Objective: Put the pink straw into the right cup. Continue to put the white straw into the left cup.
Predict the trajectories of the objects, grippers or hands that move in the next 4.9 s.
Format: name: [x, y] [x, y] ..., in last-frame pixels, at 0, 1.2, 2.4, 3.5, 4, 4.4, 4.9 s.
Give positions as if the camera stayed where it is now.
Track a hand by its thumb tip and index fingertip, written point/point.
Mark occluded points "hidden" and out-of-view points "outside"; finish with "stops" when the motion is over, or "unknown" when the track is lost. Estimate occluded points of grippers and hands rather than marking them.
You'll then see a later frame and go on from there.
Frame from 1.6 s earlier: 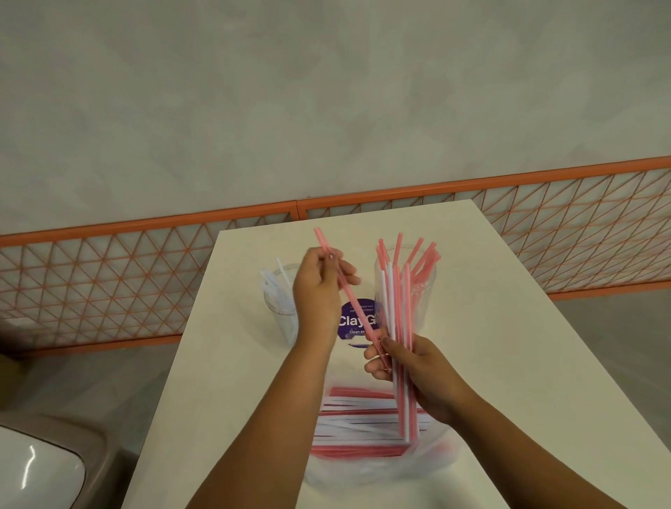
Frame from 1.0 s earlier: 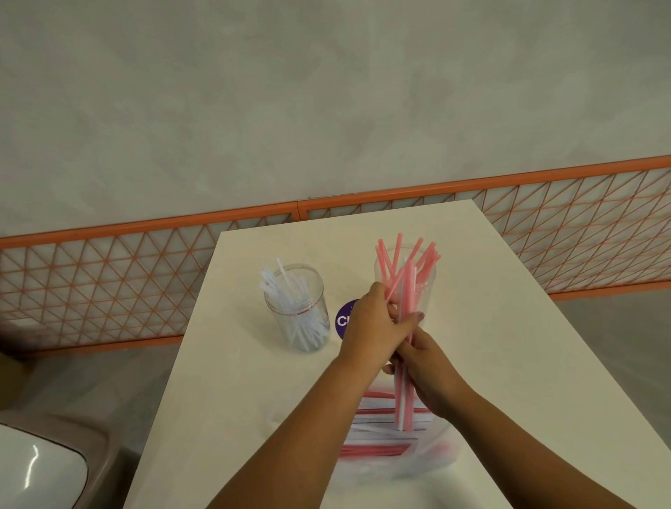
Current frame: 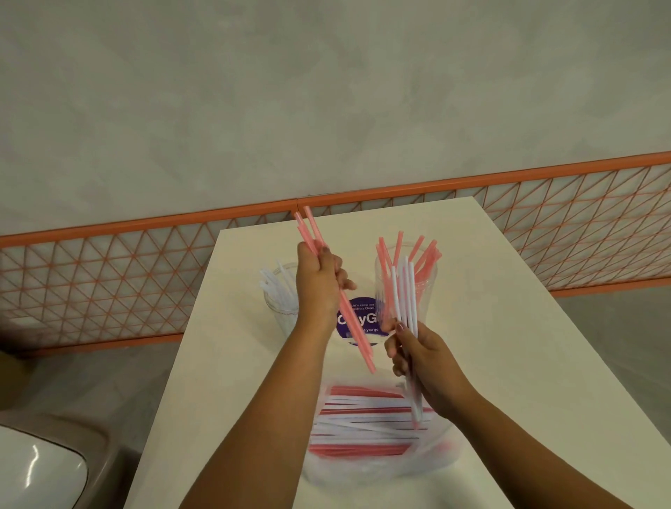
bunch of pink and white straws: [409, 336] [426, 336] [440, 315] [313, 234] [301, 261] hidden hidden
small bunch of pink straws: [335, 289] [350, 220] hidden hidden hidden hidden hidden
left hand: [328, 245]/[335, 245] [345, 186]/[351, 185] [422, 243]/[404, 227] [281, 275]/[285, 270] [282, 274]/[285, 268] [279, 273]/[282, 266] [292, 283]/[291, 273]
right hand: [399, 321]/[378, 332] [413, 324]/[398, 338] [430, 311]/[417, 305] [306, 238]/[295, 234] [303, 230]/[288, 229] [292, 245]/[287, 241] [302, 276]/[301, 268]

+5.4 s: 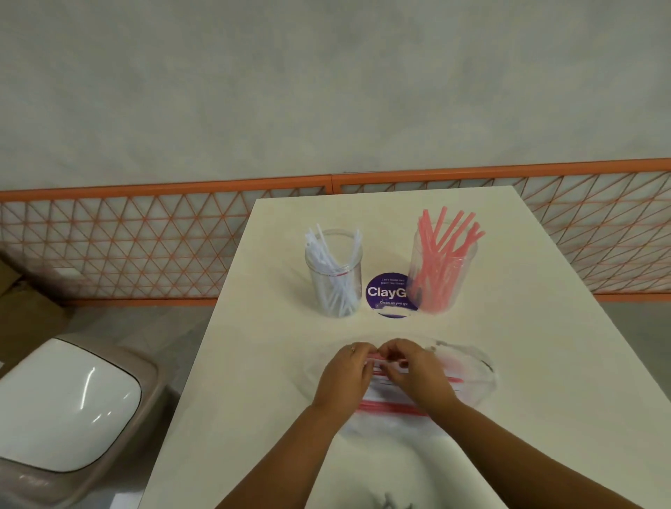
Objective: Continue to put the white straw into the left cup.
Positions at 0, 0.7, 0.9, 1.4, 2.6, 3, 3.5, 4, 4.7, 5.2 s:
bunch of pink and white straws: hidden [394, 377] [397, 373] [406, 332] [418, 309] [415, 298] [417, 296] [422, 298] [486, 283] [494, 281]
pair of white straws: hidden hidden hidden hidden [347, 222] [330, 223] hidden hidden hidden hidden
small bunch of pink straws: hidden hidden hidden hidden hidden hidden hidden [402, 292] [397, 189] [430, 220]
pink straw: hidden hidden hidden hidden hidden hidden hidden [437, 274] [496, 282] [504, 280]
left hand: [373, 356]/[376, 343] [378, 398]/[353, 344] [380, 395]/[360, 348] [375, 364]/[362, 341] [341, 204]/[349, 199] [332, 211]/[332, 202] [379, 222]/[370, 208] [409, 258]/[411, 271] [391, 161]/[398, 156] [437, 201]/[435, 192]
right hand: [381, 367]/[377, 354] [399, 391]/[392, 367] [405, 379]/[396, 371] [401, 354]/[401, 347] [399, 308]/[391, 308] [399, 290]/[387, 282] [398, 288]/[389, 284] [405, 284]/[394, 277] [472, 270]/[463, 268] [477, 271]/[469, 261]

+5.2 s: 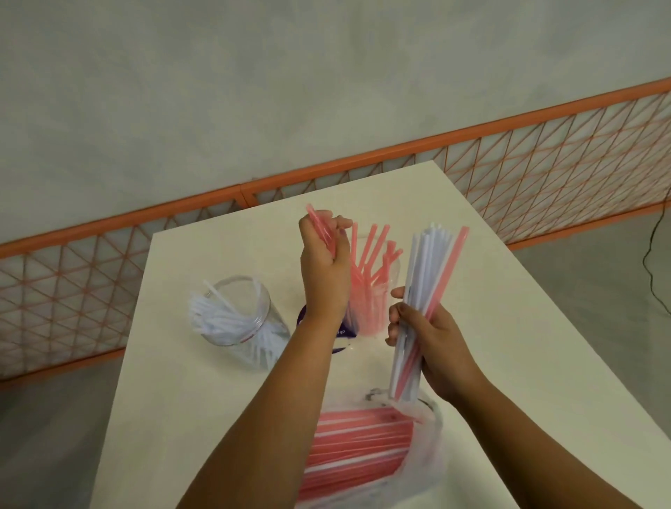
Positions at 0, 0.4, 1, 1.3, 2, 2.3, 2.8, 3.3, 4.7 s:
bunch of pink and white straws: [421, 313] [411, 315] [415, 328] [413, 327] [427, 319] [424, 321] [390, 355] [368, 396] [218, 301]
pink straw: [432, 310] [418, 311] [405, 321] [374, 270] hidden hidden hidden hidden hidden
left hand: [339, 227]/[333, 217] [374, 234]/[359, 217] [409, 285]/[401, 300] [367, 230]/[370, 238] [349, 239]/[319, 185] [372, 246]/[362, 230] [394, 308]/[395, 304] [383, 346]/[398, 344] [216, 260]/[199, 246]
right hand: [401, 303]/[390, 294] [390, 305]/[381, 303] [384, 320]/[383, 316] [376, 318]/[390, 327] [415, 300]/[403, 309] [415, 301]/[392, 304] [371, 340]/[352, 342] [347, 380]/[325, 392] [316, 408]/[305, 402]

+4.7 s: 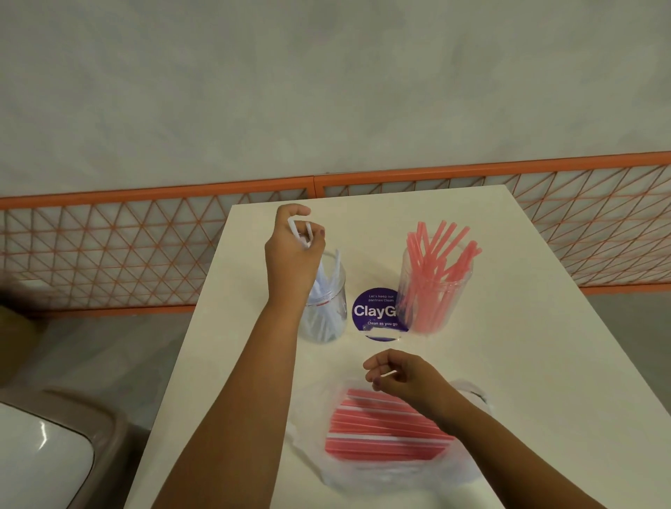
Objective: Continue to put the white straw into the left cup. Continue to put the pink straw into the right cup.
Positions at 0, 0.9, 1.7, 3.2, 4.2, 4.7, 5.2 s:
bunch of mostly pink straws: hidden hidden [392, 422] [419, 366] [473, 338] [466, 327] [454, 344]
pair of pink straws: hidden hidden hidden [373, 348] [418, 207] hidden hidden
white straw: hidden hidden hidden [402, 373] [455, 340] [450, 328] [445, 315]
left hand: [319, 227]/[308, 211] [389, 373]/[393, 347] [347, 397]/[362, 397] [378, 323]/[400, 332] [426, 202]/[433, 198] [460, 228]/[445, 214] [465, 301]/[468, 299]
right hand: [374, 378]/[365, 370] [391, 443]/[378, 400] [406, 431]/[395, 420] [397, 352]/[387, 349] [453, 324]/[444, 313] [443, 316]/[438, 310] [425, 332]/[421, 307]

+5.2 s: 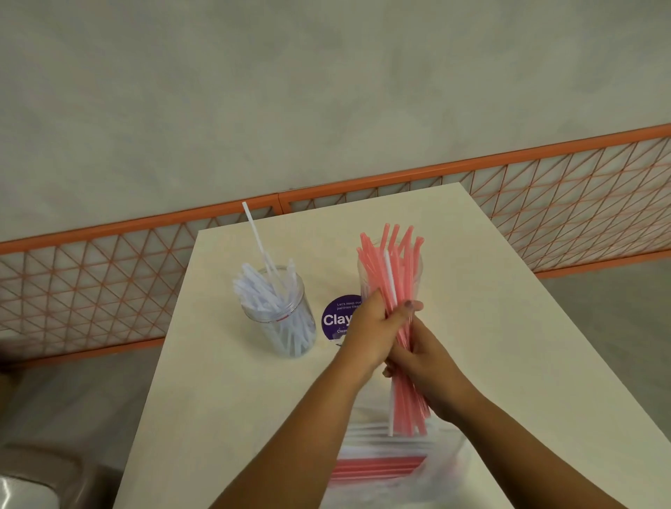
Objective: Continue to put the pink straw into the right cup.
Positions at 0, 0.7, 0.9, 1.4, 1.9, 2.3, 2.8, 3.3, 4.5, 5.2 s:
bunch of mostly pink straws: [404, 341] [403, 347] [409, 341] [424, 324] [432, 320] [434, 321] [425, 320] [411, 321] [371, 330] [372, 330]
small bunch of pink straws: hidden hidden [386, 324] [375, 271] [364, 182] [387, 255] hidden hidden hidden hidden
white straw: [393, 315] [398, 342] [400, 340] [403, 326] [422, 311] [424, 310] [410, 305] [394, 312] hidden hidden
left hand: [409, 299]/[414, 297] [399, 303]/[419, 313] [402, 302]/[412, 300] [384, 240]/[398, 245] [375, 167]/[385, 168] [393, 217]/[391, 218] [405, 242]/[398, 220] [396, 273]/[398, 265] [262, 249]/[248, 229] [266, 233]/[265, 253]
right hand: [375, 334]/[371, 310] [390, 321]/[374, 340] [394, 319]/[379, 326] [401, 312]/[390, 313] [413, 305]/[404, 297] [418, 304]/[408, 292] [408, 307]/[392, 299] [390, 312]/[374, 308] [344, 322]/[329, 323] [347, 319]/[333, 319]

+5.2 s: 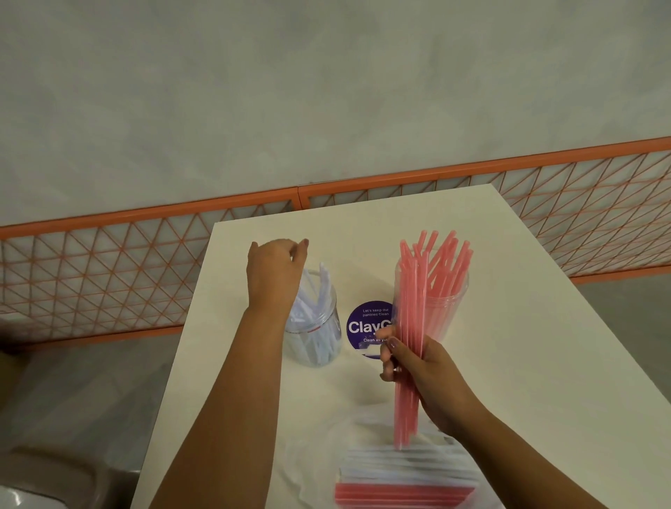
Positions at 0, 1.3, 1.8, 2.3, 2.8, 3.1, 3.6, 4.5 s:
bunch of mostly pink straws: [410, 346] [455, 196] [439, 281] hidden hidden hidden hidden hidden
white straw: hidden hidden hidden hidden hidden hidden [438, 255] [417, 208]
left hand: [299, 236]/[295, 256] [412, 260]/[400, 237] [413, 257]/[400, 235] [425, 252]/[421, 229] [445, 234]/[440, 225] [449, 229]/[442, 233] [427, 249]/[442, 232] [400, 153]/[409, 142]
right hand: [389, 337]/[373, 336] [439, 204]/[431, 197] [447, 216]/[447, 197] [451, 274]/[442, 258] [448, 272]/[461, 245] [429, 285]/[468, 242] [429, 283]/[468, 246] [433, 243]/[450, 207]

